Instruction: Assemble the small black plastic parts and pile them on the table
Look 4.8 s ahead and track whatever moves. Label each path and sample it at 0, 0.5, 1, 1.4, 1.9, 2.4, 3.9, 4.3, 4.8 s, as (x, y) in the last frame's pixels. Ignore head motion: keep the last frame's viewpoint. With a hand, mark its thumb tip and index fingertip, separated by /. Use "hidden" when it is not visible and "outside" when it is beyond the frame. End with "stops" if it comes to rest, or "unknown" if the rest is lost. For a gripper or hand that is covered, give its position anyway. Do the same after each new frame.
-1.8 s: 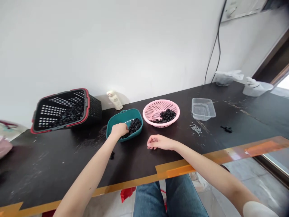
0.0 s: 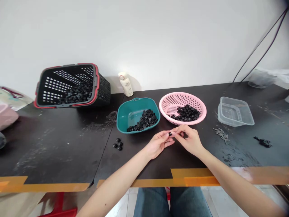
small black plastic part: (170, 134) (169, 133) (169, 133) (168, 133) (164, 133) (164, 132) (165, 133) stops
small black plastic cap: hidden hidden hidden hidden (167, 128) (166, 130) (166, 133) stops
left hand: (170, 135)/(172, 132) (169, 135)/(171, 132) (168, 134)/(170, 131) (167, 134)/(168, 131) (164, 138)/(163, 133) (164, 136)/(164, 134) (165, 136)/(165, 131) stops
right hand: (174, 134)/(177, 135) (175, 135)/(171, 134) (170, 115)/(172, 117) (171, 111)/(169, 111) (169, 129)/(169, 126) (168, 129)/(167, 127) (168, 133)/(166, 131) (168, 133)/(167, 132) (168, 134)/(169, 134)

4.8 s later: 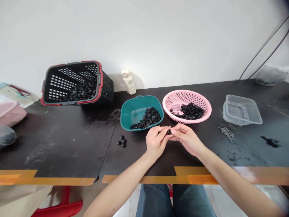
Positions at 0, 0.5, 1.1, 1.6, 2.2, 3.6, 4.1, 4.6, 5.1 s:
small black plastic part: (168, 132) (171, 136) (157, 142) hidden hidden hidden hidden hidden hidden
small black plastic cap: (170, 132) (172, 136) (158, 142) hidden hidden hidden hidden hidden hidden
left hand: (170, 135)/(171, 128) (173, 139)/(173, 132) (157, 144)/(159, 140) (121, 127)/(121, 120) (133, 126)/(136, 124) (173, 138)/(171, 135) (173, 139)/(176, 135) (171, 138)/(170, 134) (173, 139)/(171, 134)
right hand: (173, 131)/(173, 132) (174, 135)/(182, 134) (166, 138)/(167, 136) (165, 141)/(164, 140) (166, 141)/(165, 142) (221, 127)/(221, 128) (218, 127)/(220, 128) (175, 131)/(175, 132) (175, 134)/(175, 135)

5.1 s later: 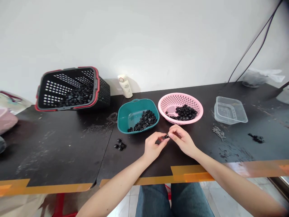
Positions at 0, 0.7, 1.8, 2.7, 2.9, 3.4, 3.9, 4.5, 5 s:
small black plastic part: (166, 137) (166, 137) (163, 137) (159, 134) (159, 134) (161, 134) stops
left hand: (168, 140)/(166, 136) (166, 140)/(166, 136) (165, 140)/(167, 135) (162, 136)/(161, 132) (162, 136)/(161, 132) (162, 136)/(162, 132) (162, 136)/(162, 133) (163, 136)/(162, 130) (163, 137)/(162, 128)
right hand: (170, 135)/(170, 136) (170, 137)/(169, 138) (165, 112)/(164, 112) (165, 132)/(160, 129) (165, 132)/(161, 130) (164, 133)/(161, 130) (165, 131)/(161, 130) (164, 133)/(160, 132) (166, 132)/(163, 134)

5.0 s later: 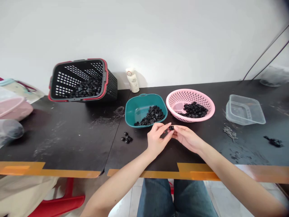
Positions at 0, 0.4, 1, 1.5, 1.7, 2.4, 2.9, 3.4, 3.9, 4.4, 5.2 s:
left hand: (171, 132)/(170, 123) (171, 133)/(171, 126) (171, 132)/(170, 125) (171, 132)/(171, 126) (171, 132)/(170, 126) (171, 133)/(171, 128) stops
right hand: (174, 127)/(171, 130) (174, 131)/(173, 128) (177, 128)/(175, 126) (174, 130)/(173, 128) (174, 131)/(173, 128) (175, 130)/(172, 126) (175, 129)/(174, 126) (176, 130)/(181, 130) (175, 130)/(182, 131) (176, 130)/(180, 131) (172, 131)/(167, 132)

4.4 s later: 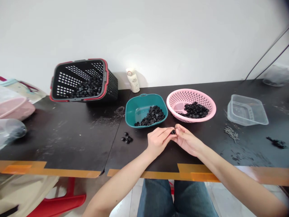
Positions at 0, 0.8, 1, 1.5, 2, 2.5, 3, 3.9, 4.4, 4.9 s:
small black plastic part: (173, 132) (171, 132) (174, 133) (224, 152) (273, 164) (282, 172) outside outside outside outside
small black plastic cap: (174, 131) (172, 131) (174, 133) (225, 151) (273, 165) (282, 172) outside outside outside outside
bunch of thin metal pins: (232, 134) (232, 134) (232, 134) (232, 134) (232, 134) (232, 134) (232, 134) hidden hidden (241, 136)
left hand: (173, 136)/(174, 130) (171, 135)/(172, 130) (174, 137)/(174, 131) (201, 148)/(202, 138) (249, 133)/(227, 124) (262, 171)/(258, 166) (239, 156)/(237, 146) (242, 128)/(233, 122) (239, 128)/(232, 123) (237, 122)/(233, 126)
right hand: (176, 131)/(180, 132) (172, 132)/(167, 133) (176, 134)/(170, 135) (228, 154)/(219, 147) (285, 173)/(269, 167) (255, 174)/(242, 165) outside outside outside outside

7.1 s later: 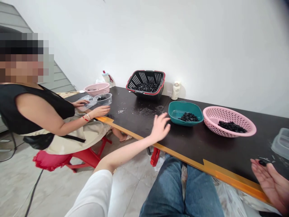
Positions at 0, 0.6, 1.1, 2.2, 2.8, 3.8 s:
small black plastic part: (263, 162) outside outside (201, 134) stops
small black plastic cap: (265, 162) outside outside (202, 134) stops
left hand: (169, 125)/(170, 120) (266, 159)/(269, 150) (269, 161)/(271, 155) (202, 137)/(201, 133) (203, 135)/(205, 132) (202, 135)/(205, 132)
right hand: (266, 163)/(258, 164) outside outside (204, 133)/(201, 136) (206, 132)/(203, 136) (203, 133)/(205, 138)

